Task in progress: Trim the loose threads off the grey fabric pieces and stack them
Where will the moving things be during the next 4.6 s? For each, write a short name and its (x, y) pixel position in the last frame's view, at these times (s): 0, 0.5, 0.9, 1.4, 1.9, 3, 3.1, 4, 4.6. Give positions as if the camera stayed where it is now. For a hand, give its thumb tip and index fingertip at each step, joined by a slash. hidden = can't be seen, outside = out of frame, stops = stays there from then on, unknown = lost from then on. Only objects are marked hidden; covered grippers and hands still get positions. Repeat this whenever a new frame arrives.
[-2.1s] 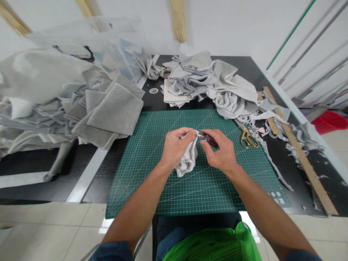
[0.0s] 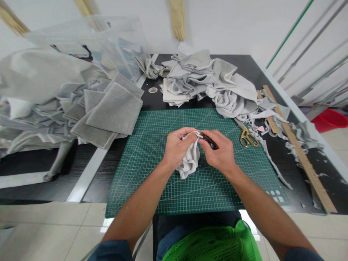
small black thread snips: (207, 139) (207, 139) (207, 139) (208, 139) (212, 138) (212, 134) (210, 134) (208, 140) (208, 140)
right hand: (201, 141)/(198, 134) (201, 140)/(197, 134) (201, 140)/(198, 134) (203, 139)/(199, 134) (197, 143)/(201, 140) (209, 133)/(205, 129) (209, 135)/(205, 126) (201, 141)/(198, 131) (202, 141)/(198, 132)

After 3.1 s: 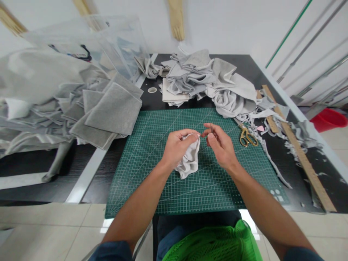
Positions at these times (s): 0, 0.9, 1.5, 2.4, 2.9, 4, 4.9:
right hand: (209, 135)/(204, 125) (201, 141)/(197, 131) (201, 141)/(197, 132) (201, 139)/(197, 134) (194, 144)/(202, 137) (201, 139)/(202, 141) (196, 142)/(201, 141)

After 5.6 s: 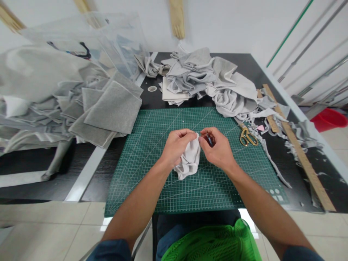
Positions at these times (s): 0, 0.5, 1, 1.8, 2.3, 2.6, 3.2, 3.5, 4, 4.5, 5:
light grey fabric piece: (189, 159) (188, 159) (189, 157) (189, 157) (190, 158) (190, 158) (191, 158) (191, 159) (192, 159) (188, 155) (182, 146)
small black thread snips: (209, 139) (206, 140) (205, 138) (206, 138) (207, 139) (207, 139) (207, 139) (207, 138) (208, 138) (204, 141) (202, 146)
left hand: (198, 136)/(196, 139) (197, 133)/(195, 134) (195, 131)/(193, 135) (198, 134)/(197, 137) (198, 135)/(198, 136) (197, 135)/(199, 137) (198, 136)/(200, 135) (197, 135)/(201, 136) (198, 135)/(202, 135) (190, 128)/(191, 130) (177, 122)/(176, 123)
right hand: (199, 139)/(201, 135) (199, 143)/(200, 133) (201, 139)/(200, 134) (202, 138)/(200, 133) (203, 138)/(201, 133) (203, 138)/(200, 134) (202, 139)/(201, 134) (202, 138)/(201, 135) (203, 139)/(200, 136) (193, 145)/(200, 137) (194, 150)/(195, 145)

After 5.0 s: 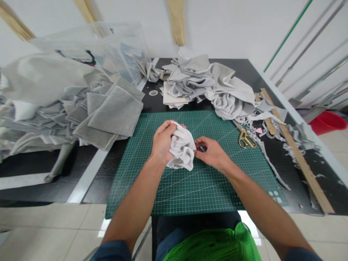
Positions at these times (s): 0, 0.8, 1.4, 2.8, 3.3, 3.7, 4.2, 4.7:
light grey fabric piece: (182, 148) (195, 156) (203, 167) (197, 161) (197, 160) (191, 152) (187, 143) (191, 148)
small black thread snips: (202, 148) (212, 138) (208, 137) (212, 137) (216, 134) (214, 146) (212, 137) (208, 139)
left hand: (177, 125)/(176, 126) (168, 125)/(170, 126) (196, 144)/(201, 134) (185, 127)/(179, 142) (183, 130)/(181, 138) (172, 130)/(175, 125) (193, 156)/(189, 139) (181, 156)/(182, 138)
right hand: (193, 152)/(195, 147) (201, 142)/(205, 138) (202, 139)/(204, 148) (204, 137)/(211, 146) (203, 137)/(207, 135) (208, 151)/(209, 147) (209, 138)/(206, 135) (209, 143)/(204, 136)

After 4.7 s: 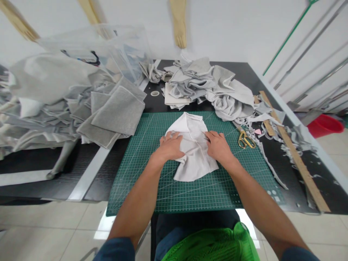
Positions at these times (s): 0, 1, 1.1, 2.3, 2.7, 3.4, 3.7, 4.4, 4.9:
light grey fabric piece: (191, 147) (186, 151) (186, 151) (180, 148) (182, 148) (183, 150) stops
small black thread snips: (209, 139) (203, 142) (201, 142) (204, 144) hidden hidden hidden hidden hidden
gold-handled scissors: (243, 138) (243, 138) (243, 138) (243, 138) (244, 141) (246, 145) (227, 146) (209, 163) (209, 165)
left hand: (182, 155)/(183, 138) (194, 159)/(196, 138) (194, 160)/(196, 138) (192, 158)/(193, 134) (200, 157)/(201, 139) (199, 142)/(203, 137) (205, 131)/(205, 136) (197, 136)/(196, 138) (197, 139)/(199, 139)
right hand: (209, 143)/(205, 135) (197, 143)/(201, 143) (194, 144)/(199, 143) (203, 143)/(200, 139) (233, 131)/(233, 128) (236, 133)/(237, 130) (220, 130)/(222, 135) (214, 165)/(211, 163) (212, 174)/(204, 157)

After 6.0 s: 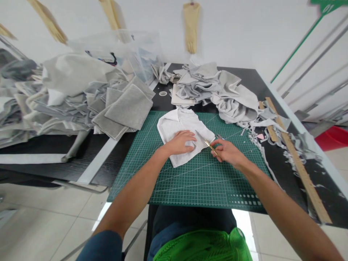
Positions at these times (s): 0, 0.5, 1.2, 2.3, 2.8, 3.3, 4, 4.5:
light grey fabric piece: (183, 136) (179, 140) (171, 140) stops
gold-handled scissors: (210, 147) (214, 135) (204, 143) stops
left hand: (192, 149)/(196, 142) (192, 141)/(192, 140) (181, 145)/(185, 135) (188, 137)/(191, 139) (188, 138)/(191, 139) (188, 140)/(192, 139) (189, 137)/(191, 139) (188, 137)/(190, 140)
right hand: (210, 154)/(210, 147) (217, 146)/(214, 136) (216, 154)/(208, 143) stops

